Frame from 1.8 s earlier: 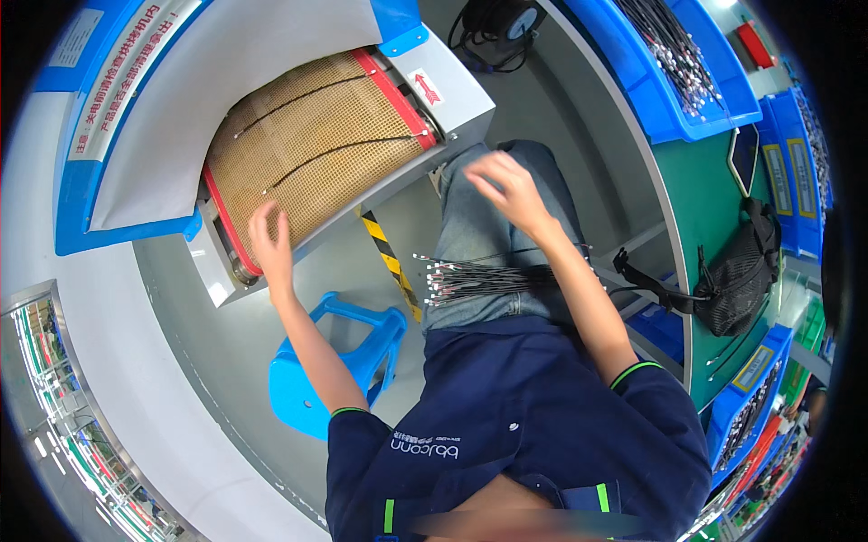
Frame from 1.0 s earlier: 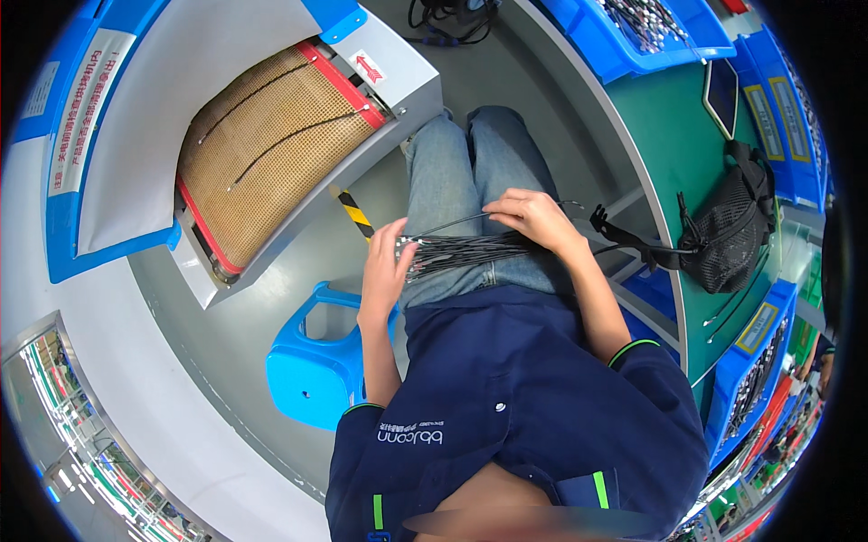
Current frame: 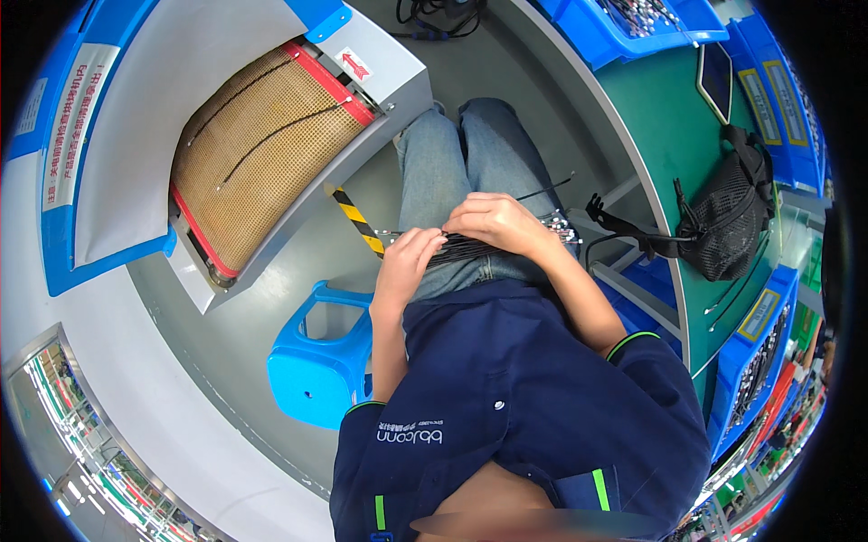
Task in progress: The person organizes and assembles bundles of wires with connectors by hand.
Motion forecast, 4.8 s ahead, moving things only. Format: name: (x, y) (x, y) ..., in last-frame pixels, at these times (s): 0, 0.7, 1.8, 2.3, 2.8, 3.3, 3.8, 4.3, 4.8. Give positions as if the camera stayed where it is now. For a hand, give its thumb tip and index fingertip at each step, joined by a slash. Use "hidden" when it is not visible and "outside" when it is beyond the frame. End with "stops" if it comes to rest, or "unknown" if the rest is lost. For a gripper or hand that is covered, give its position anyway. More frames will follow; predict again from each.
black wire with connectors: (475, 217) (467, 227) (440, 201) (433, 201) (424, 216) (419, 224) (293, 154) (271, 119) (271, 119)
bundle of black wires: (473, 245) (473, 245) (473, 245) (473, 245) (473, 245) (473, 245) (473, 245) (473, 245) (500, 223)
right hand: (456, 234)/(453, 226) (470, 229)/(468, 221) (518, 185)/(515, 174) (508, 181)/(511, 176) (508, 202)/(511, 195) (508, 209)/(508, 203) (332, 118)/(334, 108) (392, 119)/(392, 106) (497, 221)/(501, 204)

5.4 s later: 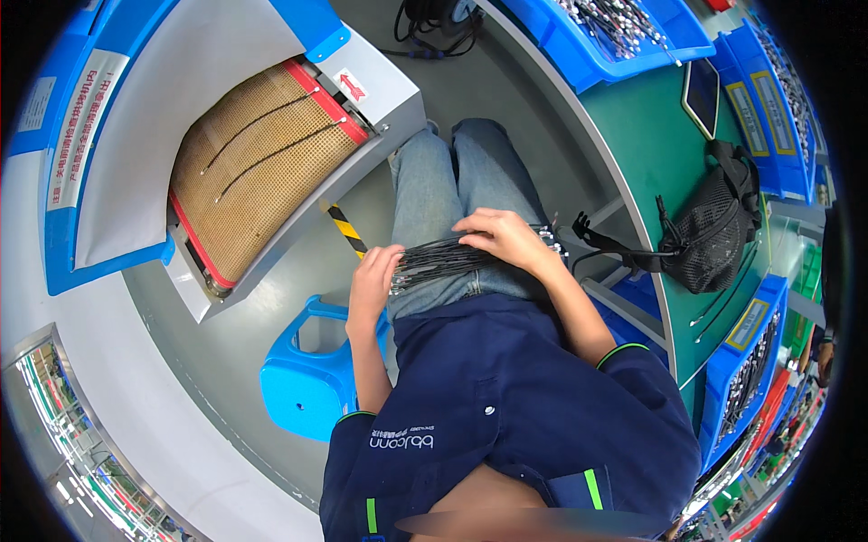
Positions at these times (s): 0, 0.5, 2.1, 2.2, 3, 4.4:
black wire with connectors: (458, 237) (449, 244) (431, 217) (431, 217) (426, 223) (413, 234)
left hand: (399, 257)/(398, 246) (418, 255)/(417, 247) (353, 255)/(350, 251) (351, 256)/(348, 253) (337, 263)/(334, 261) (337, 279)/(332, 275)
right hand: (463, 242)/(458, 231) (433, 251)/(434, 243) (494, 205)/(493, 197) (496, 203)/(494, 195) (499, 209)/(496, 199) (490, 206)/(487, 197)

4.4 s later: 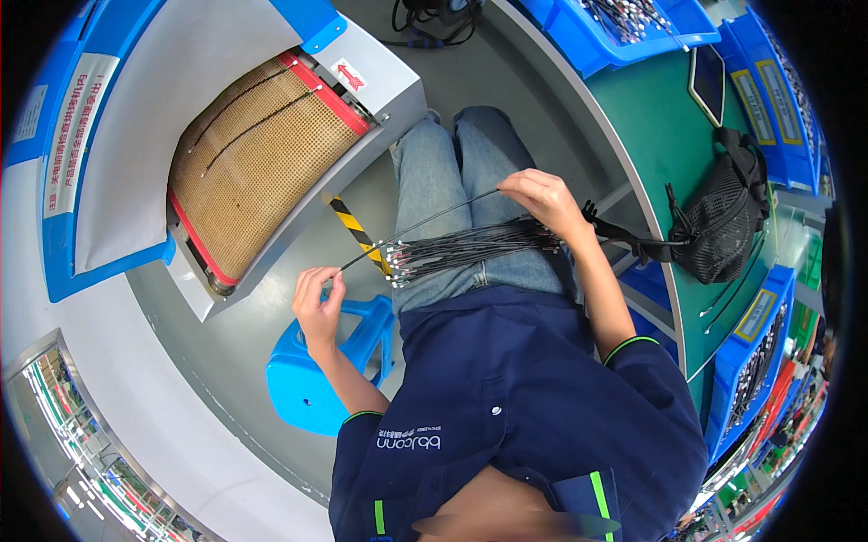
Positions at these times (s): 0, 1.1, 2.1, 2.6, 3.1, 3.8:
black wire with connectors: (422, 222) (413, 254) (412, 240) (407, 239) (407, 242) (390, 237)
left hand: (339, 274)/(334, 270) (325, 277)/(320, 273) (323, 276)/(320, 274) (321, 278)/(317, 275) (319, 281)/(314, 277) (296, 268)/(291, 264)
right hand: (505, 191)/(501, 182) (501, 238)/(494, 228) (494, 222)/(491, 215) (485, 221)/(483, 212) (486, 221)/(488, 215) (469, 220)/(469, 214)

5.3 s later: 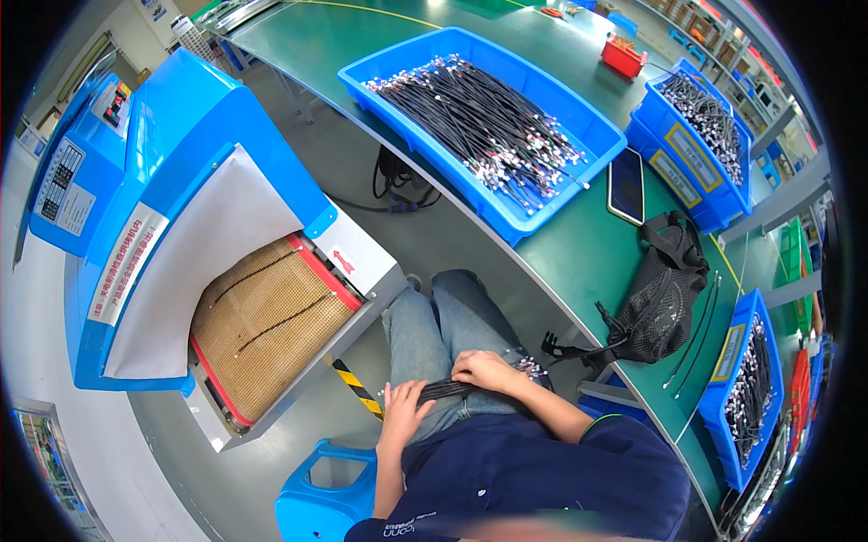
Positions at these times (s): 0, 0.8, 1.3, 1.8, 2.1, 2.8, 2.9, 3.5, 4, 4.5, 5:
black wire with connectors: hidden hidden (443, 373) (433, 379) (431, 380) (426, 378) (428, 372) (419, 370) (391, 374) stops
bundle of black wires: (458, 386) (460, 386) (440, 384) stops
left hand: (430, 399)/(423, 380) (411, 406)/(412, 403) (397, 395)/(396, 391) (396, 395)/(394, 391) (396, 394)/(393, 389) (385, 392)/(384, 389) (382, 392)/(380, 388) (377, 382)/(377, 374) (348, 391)/(349, 384) stops
right hand: (454, 376)/(454, 372) (475, 380)/(465, 373) (420, 383)/(416, 379) (404, 391)/(400, 387) (403, 390)/(400, 387) (405, 385)/(403, 382) (409, 380)/(404, 375) (395, 379)/(396, 374) (414, 366)/(413, 362) (413, 369)/(412, 365) (411, 373)/(413, 369)

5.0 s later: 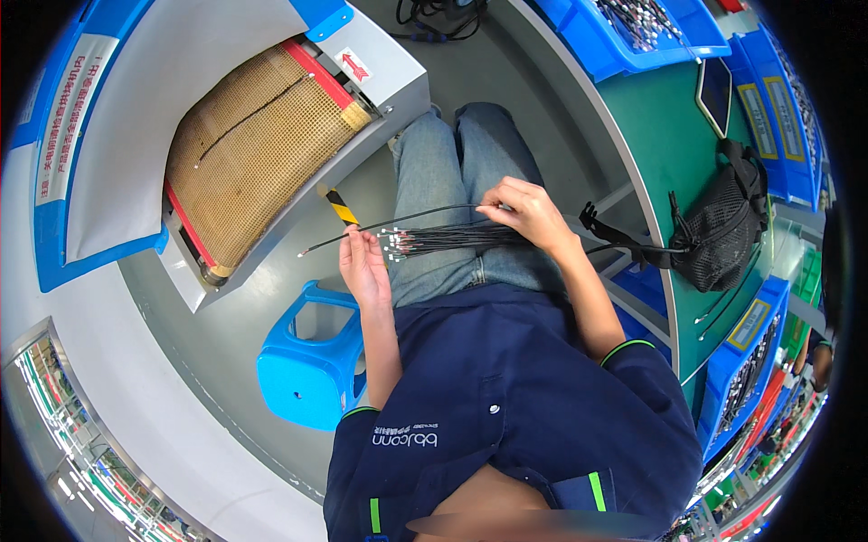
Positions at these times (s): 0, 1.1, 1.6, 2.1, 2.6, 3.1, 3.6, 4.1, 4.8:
black wire with connectors: (406, 217) (249, 171) (241, 159) (261, 134) stops
black wire with connectors: hidden hidden hidden hidden (447, 229) (462, 238) (485, 235) (499, 235) (498, 241)
left hand: (348, 234)/(352, 223) (188, 213)/(191, 201) (176, 202)/(179, 193) (198, 227)/(196, 211) (376, 250)/(380, 236) (427, 244)/(431, 242) (446, 252)/(443, 241) (457, 252)/(455, 248) (469, 253)/(464, 249)
right hand: (483, 209)/(489, 202) (477, 222)/(475, 211) (451, 259)/(448, 251) (427, 266)/(428, 257) (460, 233)/(453, 222) (449, 247)/(444, 240) (473, 245)/(465, 234) (497, 248)/(487, 240) (486, 250)/(481, 243)

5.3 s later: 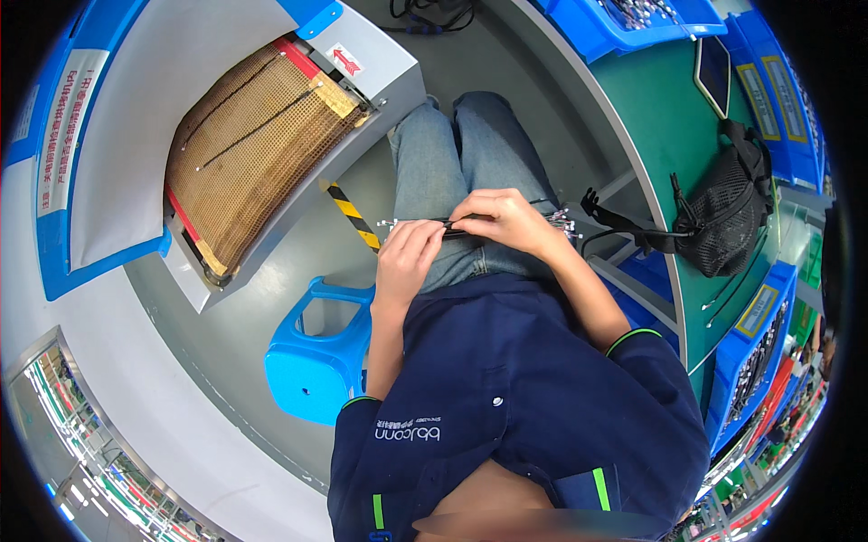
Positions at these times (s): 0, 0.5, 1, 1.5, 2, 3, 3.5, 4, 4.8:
black wire with connectors: (471, 221) (473, 216) (473, 203) (448, 191) (396, 203) (385, 205) (374, 207) (363, 208) (204, 162)
left hand: (439, 229)/(435, 224) (439, 225)/(436, 220) (416, 225)/(412, 219) (381, 228)/(367, 210) (371, 214)/(369, 203) (356, 220)/(357, 209) unknown
right hand: (461, 224)/(457, 217) (466, 221)/(464, 213) (479, 205)/(479, 198) (477, 192)/(469, 181) (450, 195)/(451, 186) (455, 191)/(453, 181) (452, 196)/(455, 190) (444, 201)/(447, 190) (432, 234)/(426, 212)

